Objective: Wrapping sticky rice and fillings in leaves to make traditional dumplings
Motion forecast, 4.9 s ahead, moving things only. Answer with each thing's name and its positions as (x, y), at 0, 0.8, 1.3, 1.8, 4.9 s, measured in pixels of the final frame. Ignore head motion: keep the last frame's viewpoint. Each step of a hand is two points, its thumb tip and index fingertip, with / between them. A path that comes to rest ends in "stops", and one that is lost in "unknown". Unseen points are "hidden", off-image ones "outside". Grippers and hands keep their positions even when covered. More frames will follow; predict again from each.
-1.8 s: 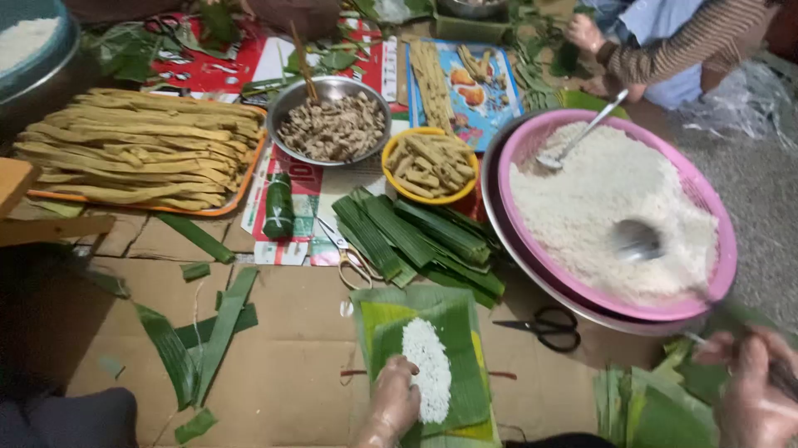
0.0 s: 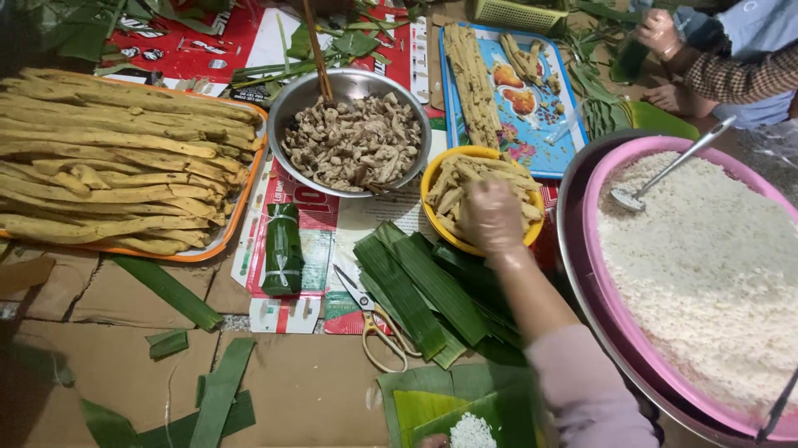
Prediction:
long mung bean paste stick: hidden (470, 181) outside outside outside
right hand: (459, 192)/(472, 194) (453, 184)/(464, 177) (490, 437)/(481, 424) outside (491, 231)/(489, 217)

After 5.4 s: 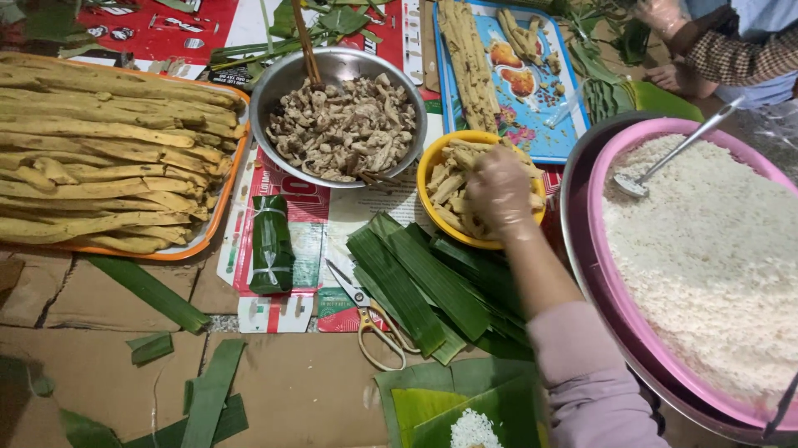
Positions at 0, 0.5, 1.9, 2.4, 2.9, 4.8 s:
right hand: (467, 174)/(471, 174) (438, 197)/(442, 194) (487, 281)/(489, 274) (462, 216)/(466, 209) (461, 285)/(460, 277) (470, 238)/(480, 235)

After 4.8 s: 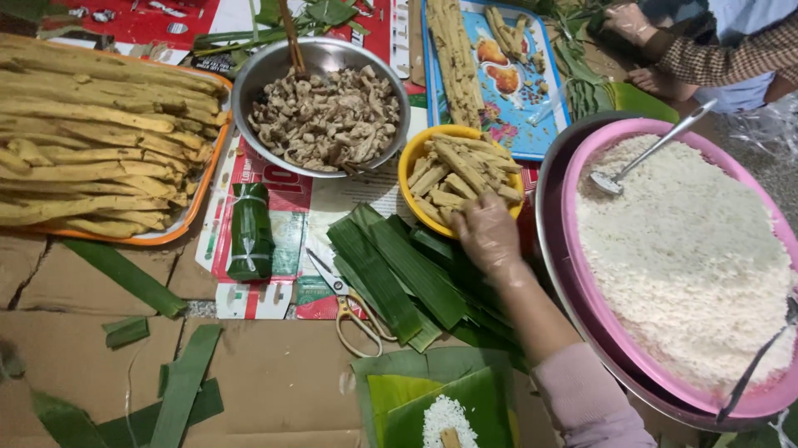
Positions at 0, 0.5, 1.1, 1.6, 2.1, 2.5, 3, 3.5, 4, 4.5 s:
long mung bean paste stick: (451, 439) (451, 439) (451, 439) (451, 439) (451, 439) (451, 439) (451, 439) (451, 439) outside (451, 447)
small mung bean paste piece: hidden (470, 193) (442, 414) (435, 412) (450, 393) (441, 397) stops
right hand: (459, 212)/(469, 210) (456, 210)/(461, 201) (446, 428)/(441, 408) (440, 426)/(437, 405) (449, 401)/(440, 391) (442, 389)/(440, 387) (473, 442)/(467, 425) (457, 404)/(451, 399) (430, 402)/(421, 394) (424, 397)/(436, 387)

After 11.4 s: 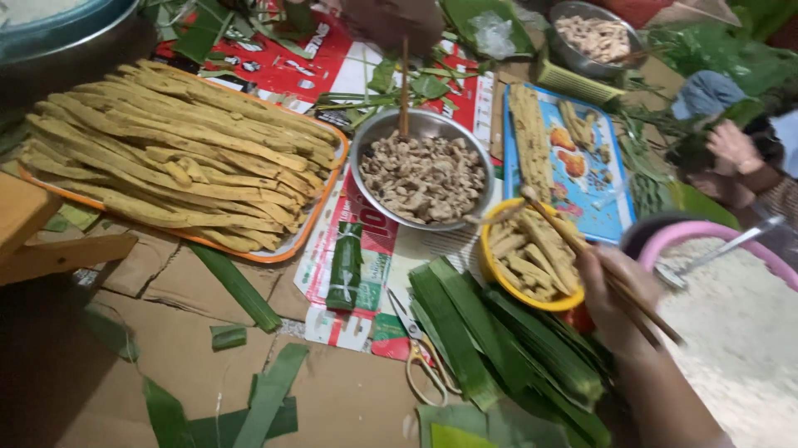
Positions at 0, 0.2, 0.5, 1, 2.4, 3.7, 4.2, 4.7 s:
pair of wooden chopsticks: (601, 268) (734, 416) outside outside outside outside outside outside
strip of pork: (501, 212) (584, 299) outside outside outside outside outside outside
right hand: (575, 257)/(579, 257) (701, 394)/(691, 382) outside outside outside outside outside outside/(535, 447)

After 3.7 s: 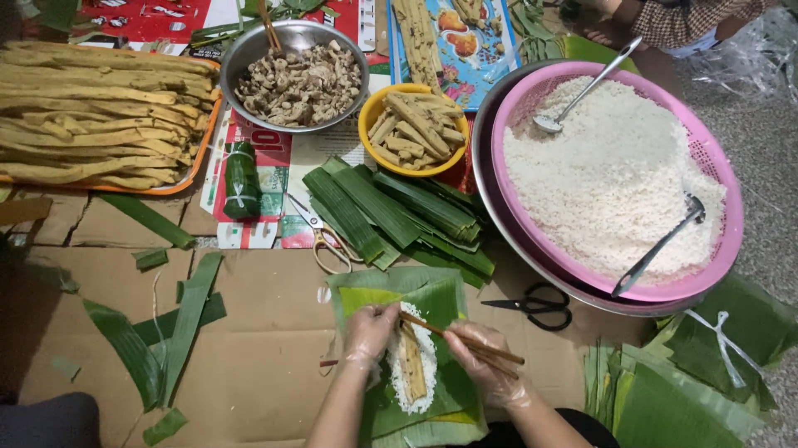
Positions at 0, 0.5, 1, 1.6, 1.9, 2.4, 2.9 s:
pair of wooden chopsticks: (459, 340) (454, 373) (442, 305) (332, 124) hidden hidden hidden
black scissors: (532, 306) (532, 306) (532, 306) (532, 306) (532, 306) (537, 315) (471, 342)
left hand: (395, 308)/(388, 317) (398, 311)/(395, 318) (397, 311)/(398, 318) (410, 329)/(406, 327) (404, 332)/(403, 331) (396, 308)/(394, 316) (403, 312)/(400, 315)
right hand: (447, 340)/(444, 335) (448, 369)/(441, 355) (434, 307)/(423, 292) (337, 132)/(336, 125) (357, 203)/(371, 190) (552, 326)/(560, 313) (467, 371)/(487, 350)

